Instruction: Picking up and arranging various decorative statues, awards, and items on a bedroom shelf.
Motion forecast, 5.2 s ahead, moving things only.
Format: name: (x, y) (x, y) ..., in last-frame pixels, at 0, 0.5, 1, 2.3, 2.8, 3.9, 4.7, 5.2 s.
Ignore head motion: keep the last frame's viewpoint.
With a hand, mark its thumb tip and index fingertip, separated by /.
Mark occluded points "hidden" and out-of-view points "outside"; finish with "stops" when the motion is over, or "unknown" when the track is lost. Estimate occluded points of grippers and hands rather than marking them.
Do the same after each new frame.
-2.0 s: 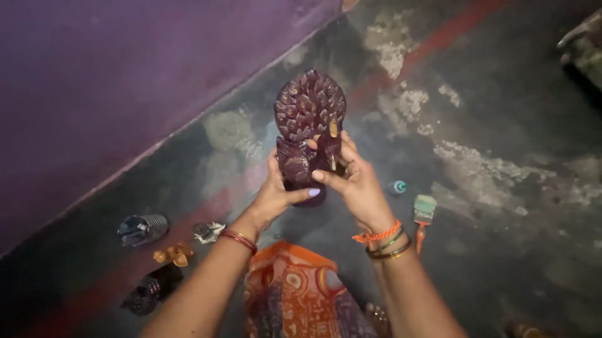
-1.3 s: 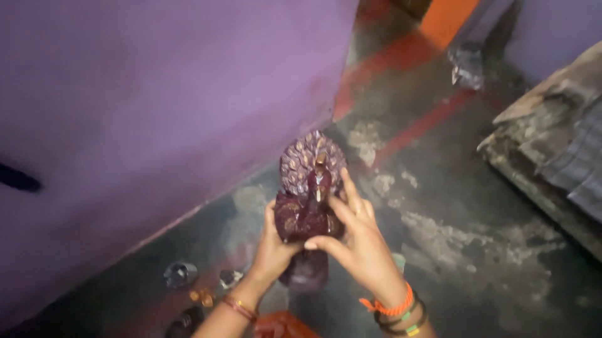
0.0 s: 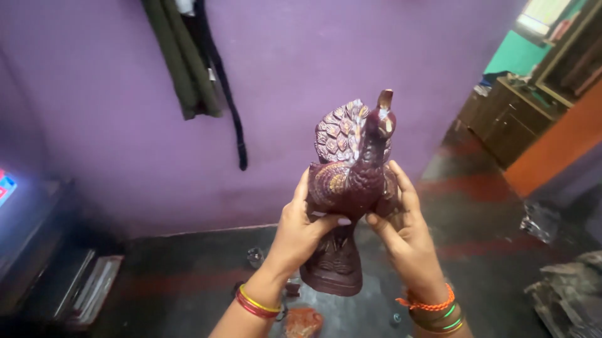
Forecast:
maroon peacock statue: (350, 192) (315, 160) (280, 144) (179, 171) (103, 186) outside hidden hidden
left hand: (344, 218)/(320, 162) (310, 187)/(281, 132) (277, 172)/(242, 123) (194, 192)/(148, 173) (126, 208)/(35, 194) outside unknown
right hand: (369, 215)/(392, 163) (340, 186)/(357, 123) (305, 167)/(315, 103) (212, 174)/(190, 121) (141, 186)/(109, 131) outside unknown

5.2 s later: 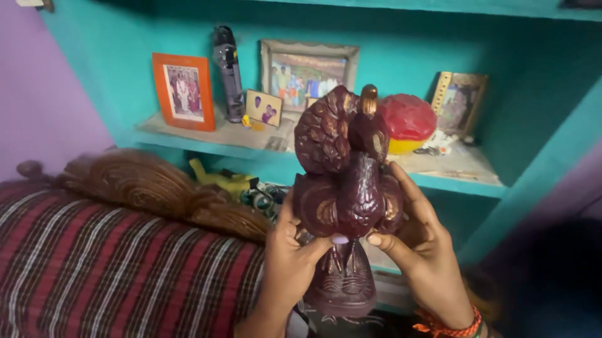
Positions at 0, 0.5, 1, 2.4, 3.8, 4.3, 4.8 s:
maroon peacock statue: (347, 200) (320, 158) (317, 87) outside outside outside outside
left hand: (346, 234)/(316, 181) (317, 183)/(297, 149) (319, 106)/(299, 76) outside (261, 3)/outside stops
right hand: (368, 237)/(391, 166) (336, 183)/(353, 130) (335, 105)/(344, 49) outside outside outside outside

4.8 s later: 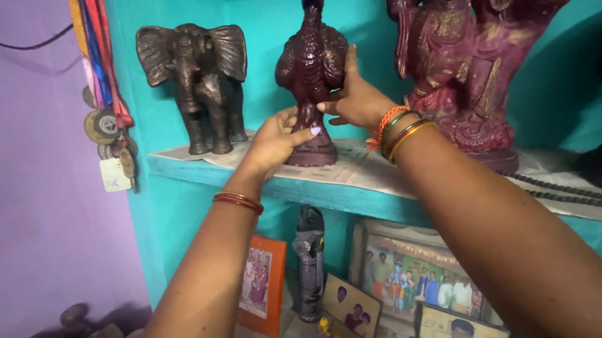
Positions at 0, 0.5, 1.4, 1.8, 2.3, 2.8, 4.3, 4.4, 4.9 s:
maroon peacock statue: (311, 80) (309, 82) (309, 84) (313, 82) (310, 82) (317, 67) (332, 65) (329, 66) (308, 74)
left hand: (316, 129)/(309, 108) (317, 127)/(308, 103) (317, 129)/(315, 101) (319, 126)/(314, 101) (245, 127)/(200, 114) (209, 120)/(202, 116) (223, 123)/(205, 107) (225, 129)/(205, 108) (292, 123)/(273, 130)
right hand: (319, 106)/(357, 46) (320, 103)/(361, 43) (320, 119)/(353, 54) (330, 108)/(356, 57) (319, 128)/(334, 111) (310, 114)/(320, 103) (313, 130)/(298, 106) (312, 130)/(297, 108) (299, 136)/(286, 114)

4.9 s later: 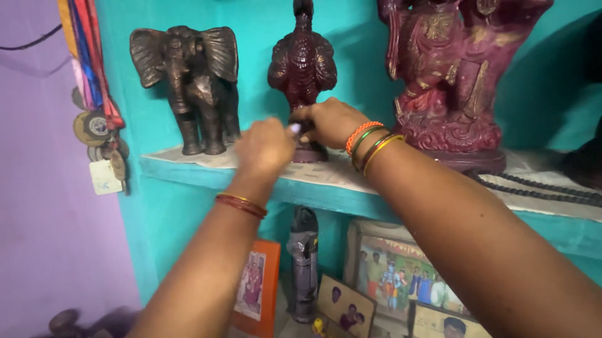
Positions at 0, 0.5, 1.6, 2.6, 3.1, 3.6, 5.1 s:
maroon peacock statue: (302, 79) (309, 79) (315, 54) (337, 18) (337, 18) hidden hidden
left hand: (295, 128)/(277, 135) (307, 135)/(288, 137) (325, 122)/(306, 119) (375, 82)/(360, 85) outside unknown
right hand: (302, 141)/(290, 119) (310, 140)/(305, 114) (339, 113)/(351, 115) (517, 119)/(545, 135) outside unknown

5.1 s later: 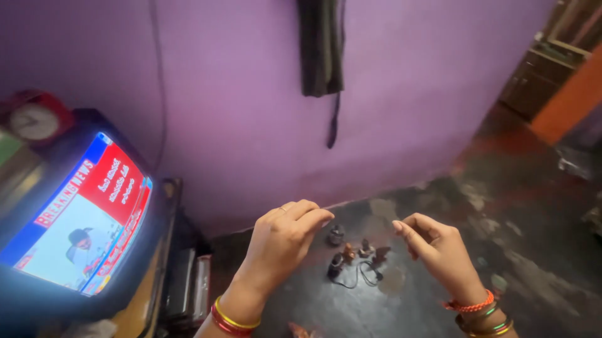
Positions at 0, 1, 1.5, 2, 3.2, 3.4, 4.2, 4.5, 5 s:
dark lantern-shaped deity shrine with power cord: (336, 267) (336, 267) (336, 267) (336, 267) (348, 293) (345, 292) (340, 290) (338, 291) (341, 287)
left hand: (320, 223)/(326, 217) (381, 180)/(384, 176) (400, 188)/(404, 173) (363, 213)/(364, 202) (348, 304)/(337, 283) (346, 303)/(337, 286) (338, 296)/(328, 287) (336, 296)/(327, 289) (334, 286)/(329, 280)
right hand: (398, 226)/(401, 236) (404, 195)/(407, 203) (395, 182)/(393, 186) (370, 208)/(367, 209) (362, 296)/(362, 284) (355, 299)/(353, 278) (378, 316)/(375, 311) (389, 311)/(384, 308) (388, 306)/(378, 299)

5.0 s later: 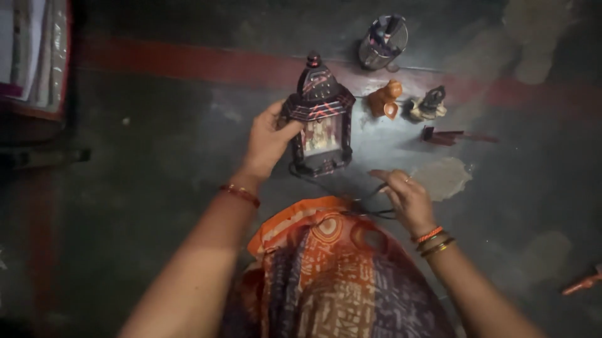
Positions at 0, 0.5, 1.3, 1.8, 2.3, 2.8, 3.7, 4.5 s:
dark lantern-shaped deity shrine with power cord: (320, 122) (349, 112) (337, 104) (311, 126) (131, 171) hidden hidden hidden
orange clay figurine with lamp bowl: (384, 100) (384, 100) (382, 101) (423, 160) hidden hidden hidden hidden
left hand: (302, 122)/(300, 104) (326, 116)/(326, 100) (321, 112)/(319, 97) (285, 128)/(283, 104) outside unknown
right hand: (384, 187)/(372, 172) (386, 115)/(419, 90) (385, 108)/(400, 87) (382, 140)/(407, 104) (425, 178)/(486, 81) unknown

